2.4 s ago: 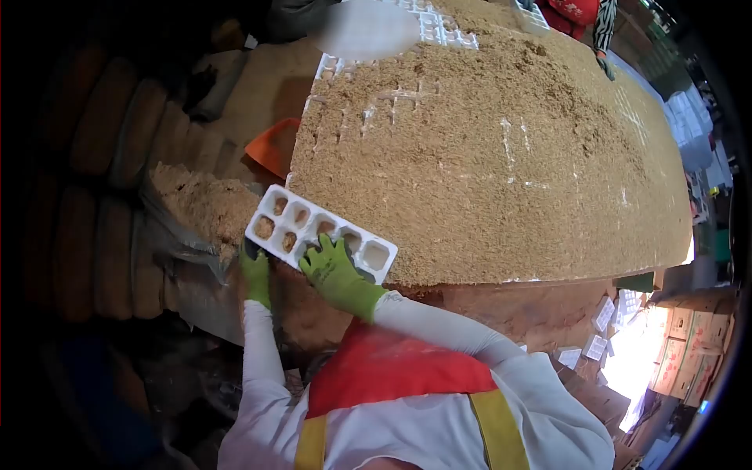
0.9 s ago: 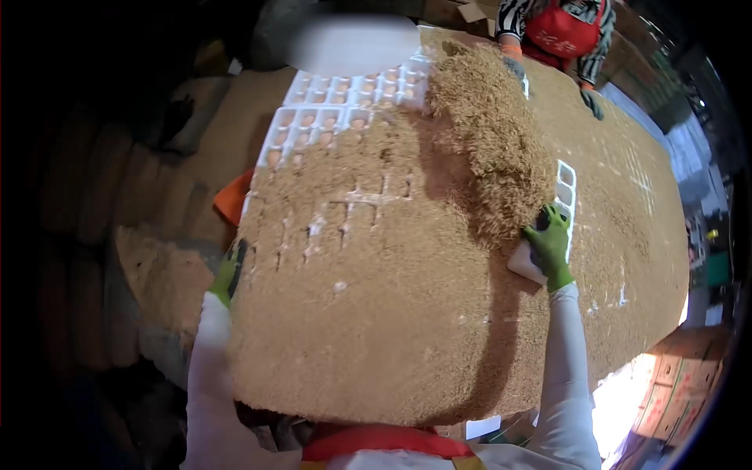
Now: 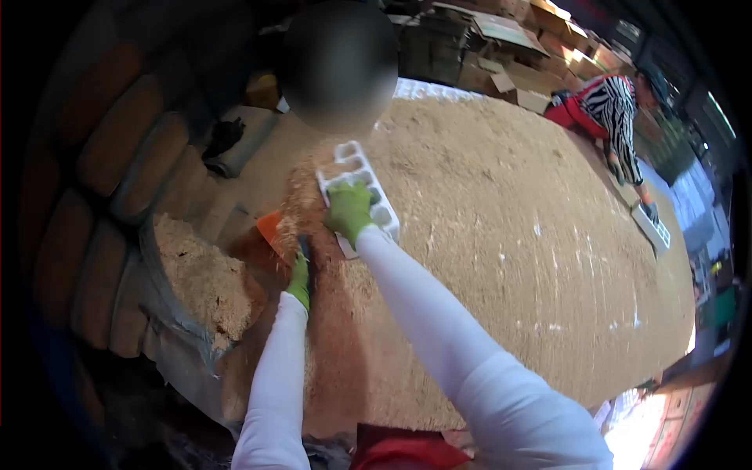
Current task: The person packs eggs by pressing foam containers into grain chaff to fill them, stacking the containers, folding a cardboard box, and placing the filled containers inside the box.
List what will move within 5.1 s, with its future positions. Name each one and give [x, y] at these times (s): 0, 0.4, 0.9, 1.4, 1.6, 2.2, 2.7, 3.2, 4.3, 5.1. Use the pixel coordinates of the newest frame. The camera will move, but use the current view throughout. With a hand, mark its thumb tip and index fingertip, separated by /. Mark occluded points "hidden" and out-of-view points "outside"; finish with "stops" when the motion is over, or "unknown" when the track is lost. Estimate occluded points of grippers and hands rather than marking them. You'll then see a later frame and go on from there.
empty white foam egg tray: [358, 197] [404, 265] [498, 313] [657, 356] [663, 363] [624, 361] [653, 257] [659, 259] [673, 265] [632, 353]
left hand: [305, 242]/[310, 234] [299, 268]/[306, 260] [260, 319]/[258, 309] [549, 376]/[553, 352] [585, 398]/[597, 375] [582, 386]/[586, 365] [619, 365]/[619, 348] [620, 361]/[620, 345] [619, 359]/[620, 342] [602, 392]/[591, 392]
right hand: [334, 215]/[341, 188] [375, 286]/[386, 265] [480, 357]/[479, 329] [646, 362]/[654, 348] [651, 367]/[661, 358] [621, 382]/[623, 371] [653, 266]/[652, 252] [663, 269]/[656, 254] [666, 265]/[668, 258] [632, 372]/[632, 365]

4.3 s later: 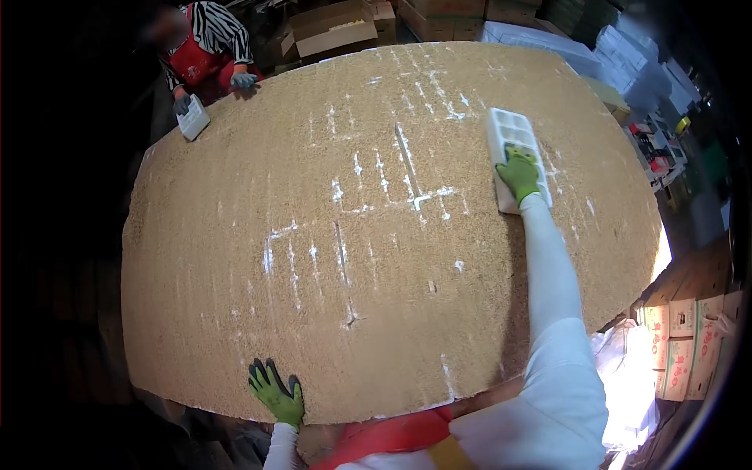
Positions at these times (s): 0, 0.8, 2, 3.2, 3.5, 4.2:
empty white foam egg tray: [518, 160] [260, 384] [571, 404] hidden hidden hidden
left hand: [294, 381]/[269, 361] [229, 413]/[215, 406] [415, 424]/[416, 409] [360, 460]/[344, 450] [360, 453]/[360, 443] [596, 362]/[595, 360]
right hand: [492, 169]/[501, 151] [289, 410]/[267, 401] [537, 427]/[559, 414] [493, 386]/[501, 375] [461, 407]/[475, 397] [597, 355]/[594, 357]

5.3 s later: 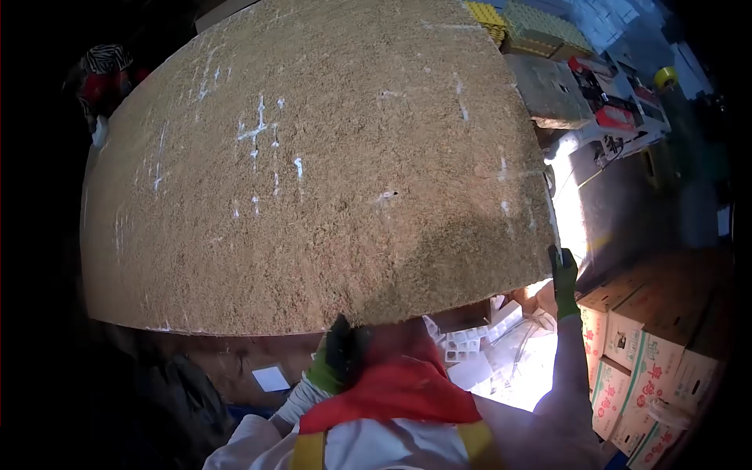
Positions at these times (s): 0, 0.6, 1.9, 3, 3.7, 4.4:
row of chaff-filled foam containers: [441, 247] [432, 256] [173, 284] [167, 290] stops
row of chaff-filled foam containers: [429, 135] [429, 135] [429, 135] [416, 145] [410, 141] [418, 187]
left hand: [340, 322]/[356, 316] [353, 308]/[378, 301] [133, 321]/[143, 309] [330, 196]/[338, 211] [319, 195]/[339, 200] [351, 214]/[361, 215]
right hand: [554, 254]/[551, 249] [556, 276]/[553, 238] [232, 313]/[253, 278] [530, 149]/[532, 141] [530, 136]/[526, 131] [573, 236]/[579, 209]

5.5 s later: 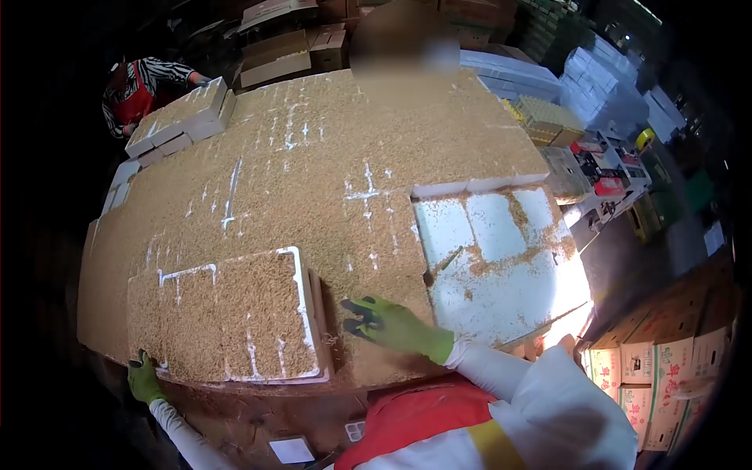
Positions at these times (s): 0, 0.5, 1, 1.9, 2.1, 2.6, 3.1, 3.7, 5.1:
row of chaff-filled foam containers: [472, 159] [472, 159] [489, 152] [482, 177] [480, 181] [370, 179] [236, 224] [197, 230] [197, 230]
chaff-filled foam container: hidden hidden [394, 320] [394, 320] [394, 320] [394, 320] [394, 320] [383, 334] [249, 200]
chaff-filled foam container: hidden hidden hidden hidden hidden hidden [366, 201] [366, 201] [385, 238]
left hand: [141, 351]/[137, 360] [426, 198]/[434, 199] [428, 176]/[431, 178] [455, 189]/[444, 197] [456, 191]/[447, 192] [304, 224]/[305, 228] [382, 335]/[363, 314] [367, 394]/[367, 389] [355, 387]/[355, 380]
right hand: [353, 331]/[352, 301] [549, 183]/[555, 175] [540, 155]/[539, 156] [567, 218]/[565, 199] [566, 234]/[566, 217] [462, 171]/[457, 161] [306, 222]/[316, 213] [427, 339]/[434, 316] [414, 241]/[418, 236]

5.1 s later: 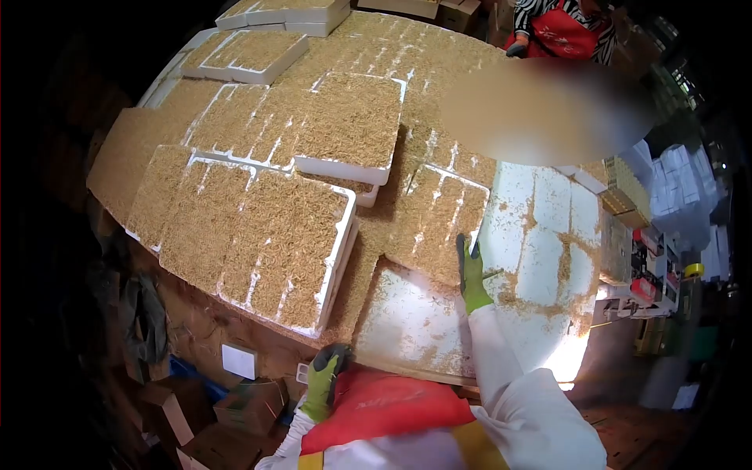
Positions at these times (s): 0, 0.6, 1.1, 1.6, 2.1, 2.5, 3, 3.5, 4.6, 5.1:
chaff-filled foam container: [441, 223] [433, 109] [343, 96] stops
chaff-filled foam container: hidden hidden [460, 159] [483, 199] [356, 291] [260, 240] stops
row of chaff-filled foam containers: hidden hidden hidden [126, 166] [126, 166] [126, 166] [126, 166] [126, 166] [116, 174] [118, 184]
left hand: [337, 355]/[341, 347] [337, 350]/[341, 342] [339, 345]/[343, 340] [334, 343]/[338, 339] [317, 367]/[325, 350] [194, 352]/[195, 344] [129, 250]/[132, 244] [80, 208]/[82, 208] [94, 168]/[100, 166] [100, 186]/[106, 186]
right hand: [465, 241]/[470, 237] [482, 127]/[472, 119] [483, 158]/[499, 167] [509, 207]/[504, 200] [423, 306]/[417, 274] [253, 259]/[279, 237] [91, 224]/[98, 220] [103, 205]/[107, 213] [106, 178]/[113, 179] [101, 196]/[112, 195]

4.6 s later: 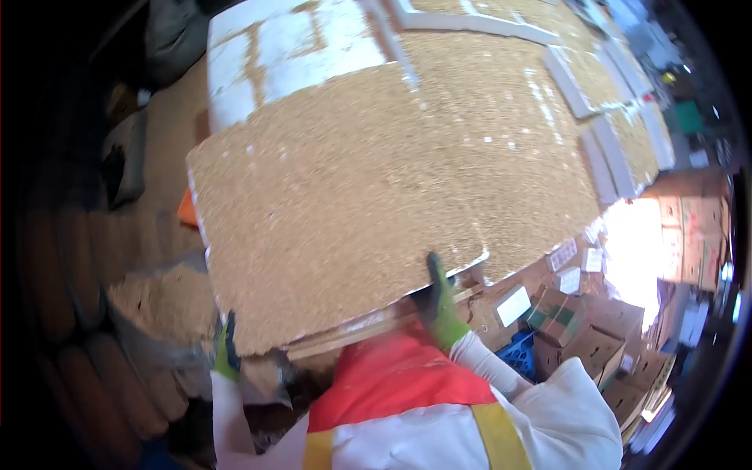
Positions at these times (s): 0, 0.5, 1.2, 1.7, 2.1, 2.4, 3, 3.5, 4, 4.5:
row of chaff-filled foam containers: [341, 264] [453, 240] [558, 201] [558, 201] [558, 201] [558, 201] [558, 201] [558, 201] [558, 201] hidden
chaff-filled foam container: hidden hidden [489, 232] [597, 191] [608, 186] stops
row of chaff-filled foam containers: [300, 135] [300, 135] [300, 135] [300, 135] [300, 135] [300, 135] [303, 146] [305, 136] [320, 168] [432, 106]
left hand: [228, 327]/[230, 312] [311, 326]/[311, 312] [472, 270]/[453, 258] [597, 211]/[584, 211] [589, 217]/[580, 197] [195, 210]/[187, 203] [203, 196]/[215, 194] [208, 198]/[218, 195] [231, 277]/[238, 259] [320, 152]/[326, 146]
right hand: [433, 258]/[423, 252] [563, 239]/[543, 229] [602, 242]/[597, 238] [627, 249]/[625, 242] [628, 267]/[632, 253] [430, 166]/[423, 174] [412, 137]/[413, 130] [360, 115]/[374, 117] [380, 154]/[397, 153] [524, 100]/[518, 106]

